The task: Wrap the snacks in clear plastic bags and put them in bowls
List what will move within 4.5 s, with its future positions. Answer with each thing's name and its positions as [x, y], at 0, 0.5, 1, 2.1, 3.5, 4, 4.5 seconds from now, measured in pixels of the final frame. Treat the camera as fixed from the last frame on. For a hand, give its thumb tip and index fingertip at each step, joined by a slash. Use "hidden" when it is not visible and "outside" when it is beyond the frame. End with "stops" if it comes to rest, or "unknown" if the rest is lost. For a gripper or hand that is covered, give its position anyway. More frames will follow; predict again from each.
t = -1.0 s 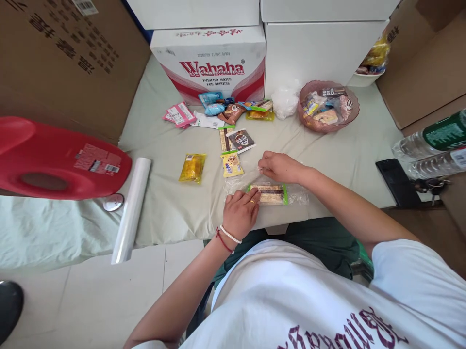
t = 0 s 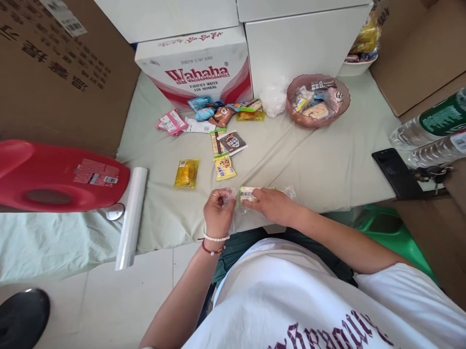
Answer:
green-edged wafer packet: [255, 196] [262, 195] [257, 193] [253, 179] [319, 95] stops
clear plastic wrap: [237, 197] [278, 195] [263, 193] [254, 179] [319, 95] stops
bowl with blue, white and yellow packets: hidden hidden hidden hidden [121, 68] [125, 71] [147, 110]
left hand: [237, 196]/[232, 197] [266, 216]/[270, 197] [265, 217]/[272, 200] [235, 207]/[234, 196] [144, 121]/[150, 121] [153, 99]/[146, 91] [166, 126]/[161, 123]
right hand: [259, 206]/[244, 204] [285, 197]/[281, 186] [265, 190]/[264, 193] [250, 186]/[252, 186] unknown

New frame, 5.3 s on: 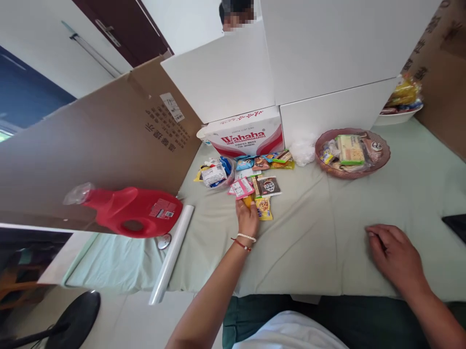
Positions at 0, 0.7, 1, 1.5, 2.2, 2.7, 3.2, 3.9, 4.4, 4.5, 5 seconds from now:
clear plastic wrap: hidden hidden [333, 190] [316, 248] [309, 247] [304, 242] [315, 242] [313, 244] [300, 241] [293, 237] [281, 241]
golden translucent snack packet: [248, 202] [260, 198] stops
left hand: [254, 202]/[247, 193] [244, 261]/[243, 251] [252, 261]/[256, 255] [305, 255]/[300, 252] [283, 237]/[277, 241] [273, 239]/[273, 233] [296, 237]/[297, 237] [294, 230]/[290, 235] [283, 229]/[283, 233] [278, 227]/[279, 231] [258, 226]/[263, 229]

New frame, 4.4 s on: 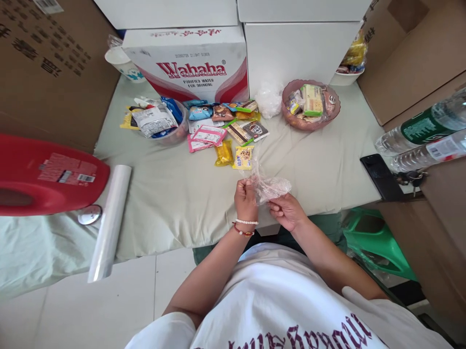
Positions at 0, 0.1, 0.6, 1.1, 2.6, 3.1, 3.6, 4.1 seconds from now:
clear plastic wrap: [268, 185] [261, 183] [250, 188] [245, 199] [258, 196] [256, 196] [253, 188] [254, 195]
green-edged wafer packet: [239, 133] [239, 133] [239, 133] [239, 133] [239, 133] [240, 135] [247, 95] hidden
left hand: [251, 178]/[251, 182] [246, 177]/[246, 181] [226, 176]/[230, 181] [210, 184]/[210, 190] [225, 201]/[223, 183] [231, 205]/[223, 183] stops
right hand: [268, 198]/[272, 196] [269, 196]/[274, 194] [282, 198]/[286, 190] [272, 177]/[273, 184] [283, 154]/[283, 156] [243, 143]/[246, 135] [244, 103]/[253, 108] unknown

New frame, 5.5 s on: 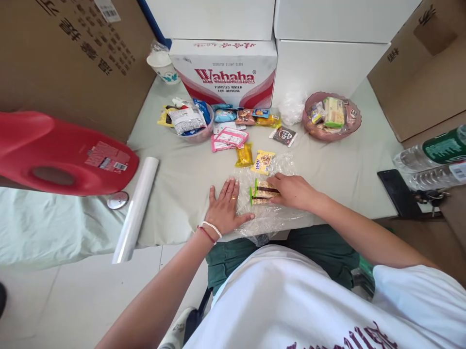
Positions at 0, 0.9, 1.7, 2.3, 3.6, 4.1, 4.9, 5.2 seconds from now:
clear plastic wrap: [268, 206] [270, 206] [266, 199] [263, 203] [265, 200] [264, 191] [259, 194] [260, 189]
green-edged wafer packet: [265, 188] [261, 198] [266, 195] [263, 197] [266, 197] stops
left hand: [253, 213]/[239, 182] [251, 212]/[238, 182] [246, 232]/[249, 214] [238, 235]/[244, 217] [236, 228]/[240, 223] [230, 198]/[228, 203] [245, 226]/[254, 221] [259, 206]/[263, 195]
right hand: [271, 201]/[269, 187] [272, 196]/[263, 191] [300, 226]/[293, 219] [272, 204]/[267, 191] [305, 218]/[299, 213] [295, 185]/[289, 181] [275, 200]/[272, 192] [277, 175]/[275, 178]

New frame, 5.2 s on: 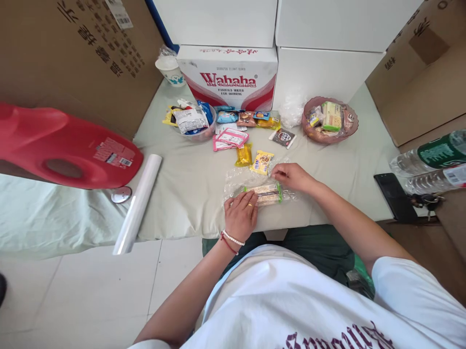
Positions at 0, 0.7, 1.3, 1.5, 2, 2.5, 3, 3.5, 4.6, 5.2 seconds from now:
clear plastic wrap: [258, 188] [256, 187] [257, 197] [258, 196] [258, 198] [259, 196] [263, 197] [262, 196] [274, 192] [272, 192]
left hand: [256, 204]/[261, 194] [255, 204]/[260, 194] [228, 197]/[221, 181] [235, 198]/[237, 184] [196, 206]/[199, 206] [231, 208]/[228, 189] [237, 203]/[235, 201] [224, 202]/[221, 209] [265, 217]/[267, 194] [263, 210]/[269, 196]
right hand: [275, 175]/[273, 178] [257, 167]/[256, 170] [254, 204]/[265, 207] [253, 203]/[266, 206] [255, 207]/[262, 208] [264, 207]/[249, 210] [263, 208]/[249, 210] [260, 208]/[249, 210] [295, 212]/[287, 208] [289, 189]/[290, 191]

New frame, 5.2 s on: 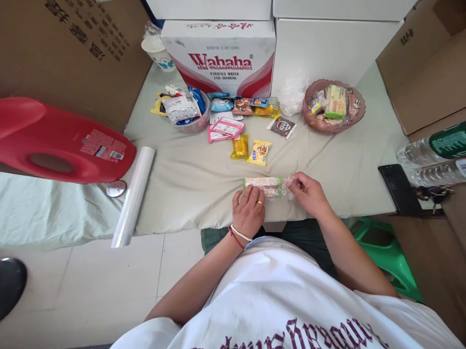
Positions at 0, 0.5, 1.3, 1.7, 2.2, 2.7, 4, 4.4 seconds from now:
clear plastic wrap: [268, 186] [255, 183] [251, 181] [265, 191] [349, 67] hidden [335, 79] [335, 79]
green-edged wafer packet: [263, 186] [255, 183] [251, 181] [265, 191] [349, 67] hidden [335, 79] [335, 79]
clear plastic wrap: hidden hidden hidden hidden hidden hidden [279, 179] [265, 184]
left hand: [259, 204]/[266, 190] [237, 214]/[247, 203] [245, 200]/[234, 180] [262, 197]/[258, 188] [228, 198]/[231, 193] [227, 197]/[231, 193] [280, 193]/[273, 183] [256, 184]/[252, 187]
right hand: [286, 183]/[287, 185] [246, 196]/[248, 185] [253, 180]/[250, 179] [269, 189]/[267, 177] [363, 64]/[357, 68] unknown

